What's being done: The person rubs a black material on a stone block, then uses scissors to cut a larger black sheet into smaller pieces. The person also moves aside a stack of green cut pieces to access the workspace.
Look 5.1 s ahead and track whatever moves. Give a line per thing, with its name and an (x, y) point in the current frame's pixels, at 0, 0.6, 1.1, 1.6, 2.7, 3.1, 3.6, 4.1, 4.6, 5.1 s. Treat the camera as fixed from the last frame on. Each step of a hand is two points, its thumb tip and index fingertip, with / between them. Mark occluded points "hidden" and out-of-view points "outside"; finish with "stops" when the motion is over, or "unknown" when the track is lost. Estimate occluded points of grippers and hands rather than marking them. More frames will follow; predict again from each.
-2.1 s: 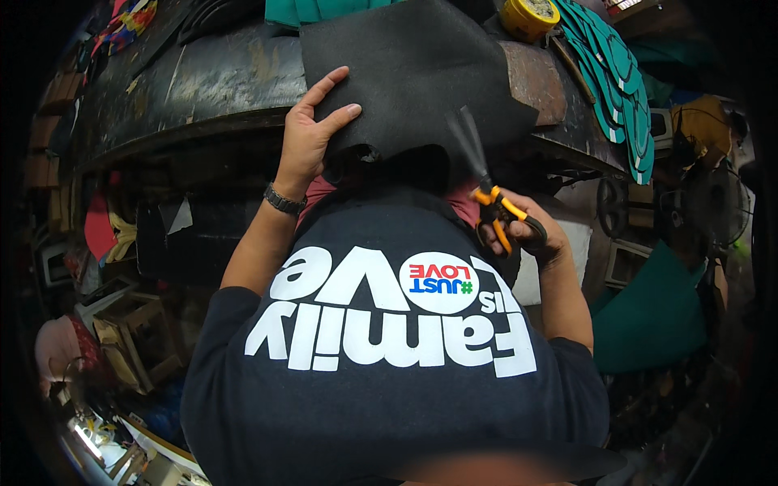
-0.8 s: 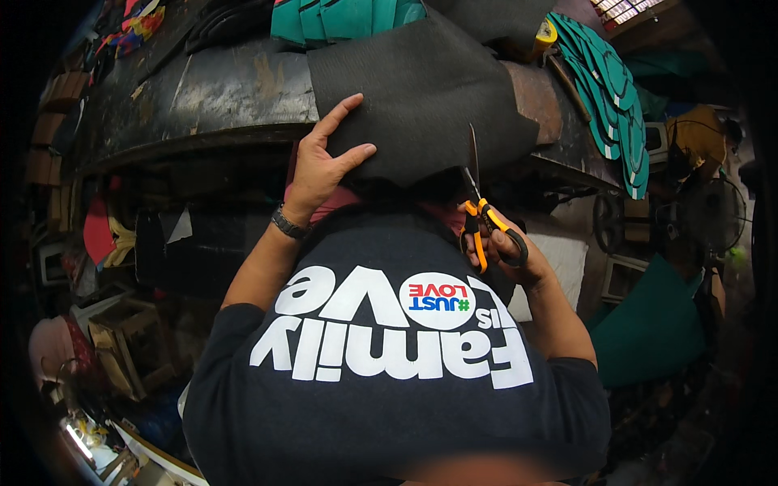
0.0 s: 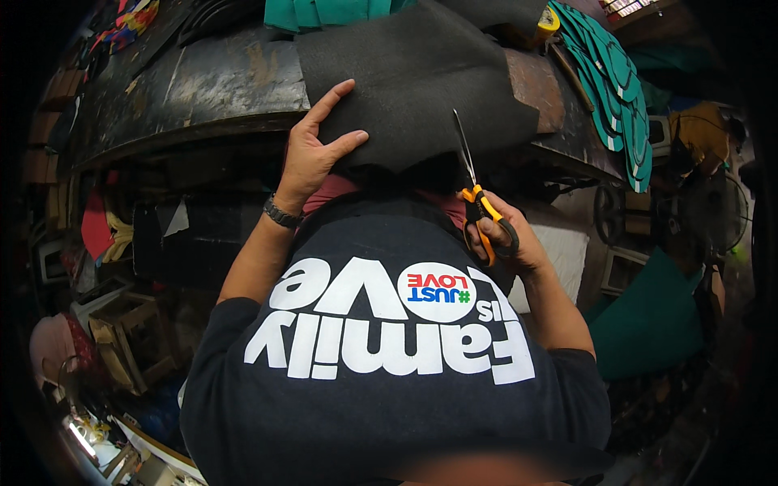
orange and black scissors: (474, 191) (467, 157) (462, 139) (458, 128) (452, 110) (442, 98) (430, 79) (455, 67) (529, 52) (505, 40)
black material sheet: (413, 85) (410, 89) (406, 87) (401, 91) (394, 93) (387, 92) (383, 97) (391, 100) (471, 95) (411, 62)
left hand: (368, 137)/(353, 85) (361, 144)/(347, 88) (356, 138)/(342, 83) (355, 144)/(342, 88) (350, 152)/(338, 92) (347, 154)/(334, 96) (347, 159)/(334, 100) (346, 154)/(336, 110) (333, 144)/(323, 109) (353, 112)/(331, 50)
right hand: (481, 217)/(462, 196) (476, 176)/(453, 170) (476, 154)/(451, 156) (460, 141)/(447, 149) (457, 122)/(448, 134) (442, 109)/(440, 119) (426, 87)/(428, 97) (437, 97)/(451, 76) (506, 81)/(526, 50) (492, 65)/(507, 39)

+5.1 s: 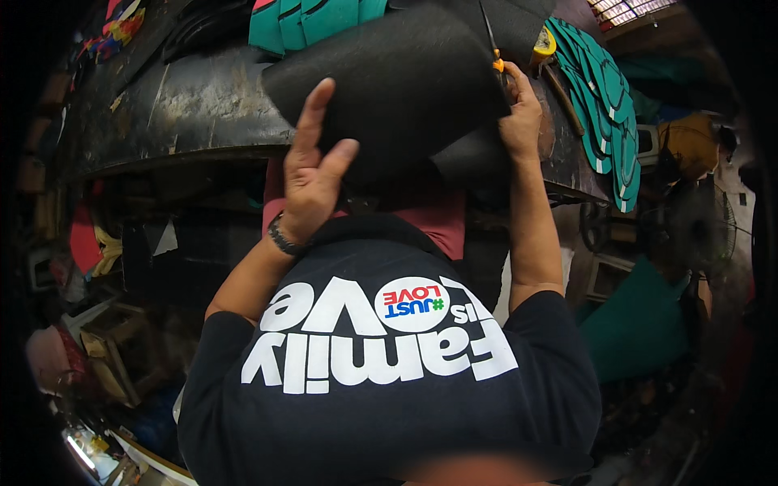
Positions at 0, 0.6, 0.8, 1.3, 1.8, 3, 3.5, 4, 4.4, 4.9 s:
orange and black scissors: (498, 64) (550, 97) (541, 97) (525, 91) (516, 44) (462, 172) (445, 175) (418, 173) (419, 173) (421, 193)
black material sheet: (401, 91) (427, 94) (427, 94) (423, 95) (434, 90) (411, 98) (391, 101) (355, 83) (350, 91) (332, 81)
wide black cut panel: (330, 137) (313, 139) stops
left hand: (341, 150)/(319, 84) (430, 163)/(417, 103) (433, 162)/(418, 101) (368, 82)/(348, 41) (392, 127)/(403, 80) (354, 117)/(374, 66) (369, 132)/(309, 77) (326, 99)/(272, 55) (338, 122)/(329, 89) (326, 112)/(294, 64)
right hand: (484, 90)/(501, 62) (559, 119)/(535, 86) (508, 116)/(531, 88) (490, 113)/(514, 87) (501, 70)/(523, 43) (462, 194)/(441, 175) (444, 188)/(426, 188) (414, 191)/(404, 193) (415, 200)/(405, 190) (419, 228)/(407, 204)

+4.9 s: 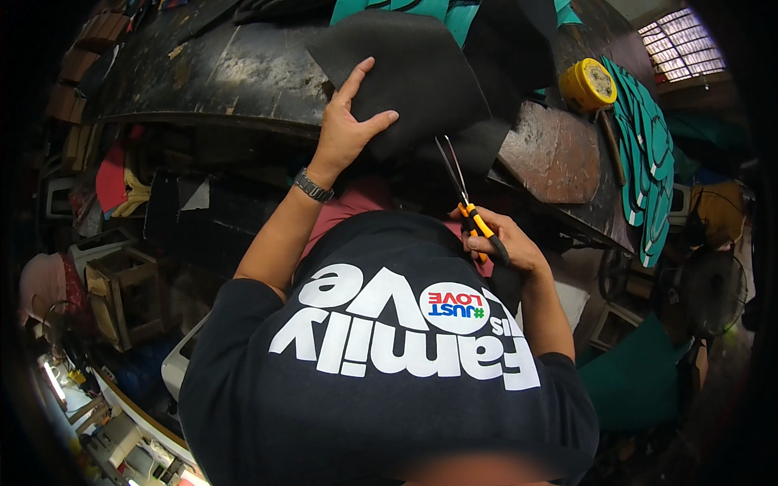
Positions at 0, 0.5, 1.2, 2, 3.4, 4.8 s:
orange and black scissors: (468, 209) (464, 209) (534, 138) (572, 120) (483, 188) (494, 154)
black material sheet: (407, 83) (406, 80) (448, 102) (480, 106) (477, 100) (478, 108)
left hand: (395, 111)/(374, 57) (397, 121)/(380, 67) (452, 166)/(423, 107) (426, 117)/(427, 77) (457, 131)/(456, 86) (464, 142)/(463, 90)
right hand: (461, 242)/(452, 216) (457, 241)/(449, 217) (499, 153)/(520, 132) (540, 147)/(557, 115) (477, 207)/(462, 198) (489, 166)/(475, 178)

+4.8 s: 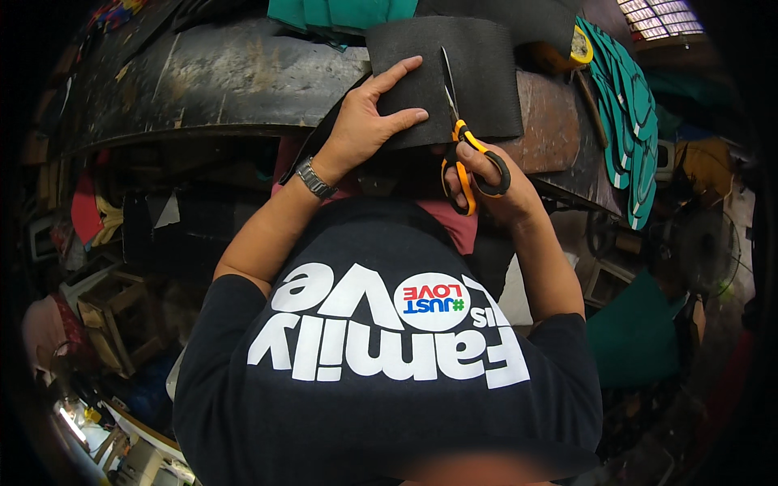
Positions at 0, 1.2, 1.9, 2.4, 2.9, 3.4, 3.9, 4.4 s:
orange and black scissors: (459, 129) (445, 82) (440, 143) (435, 140) (487, 142) (491, 89) (474, 92) (473, 89)
black material sheet: (438, 80) (405, 84) (366, 82) (372, 94) (373, 64) (352, 35) (444, 72) (443, 60)
left hand: (425, 118)/(419, 62) (420, 119)/(405, 51) (367, 94)/(382, 36) (362, 112)/(389, 47) (376, 80)/(375, 29) (352, 48)/(353, 21) (437, 90)/(456, 71) (419, 87)/(439, 73)
right hand: (455, 143)/(441, 156) (438, 87)/(442, 115) (444, 178)/(433, 162) (435, 175)/(427, 159) (489, 195)/(470, 148) (483, 131)/(503, 74) (498, 130)/(497, 70) unknown

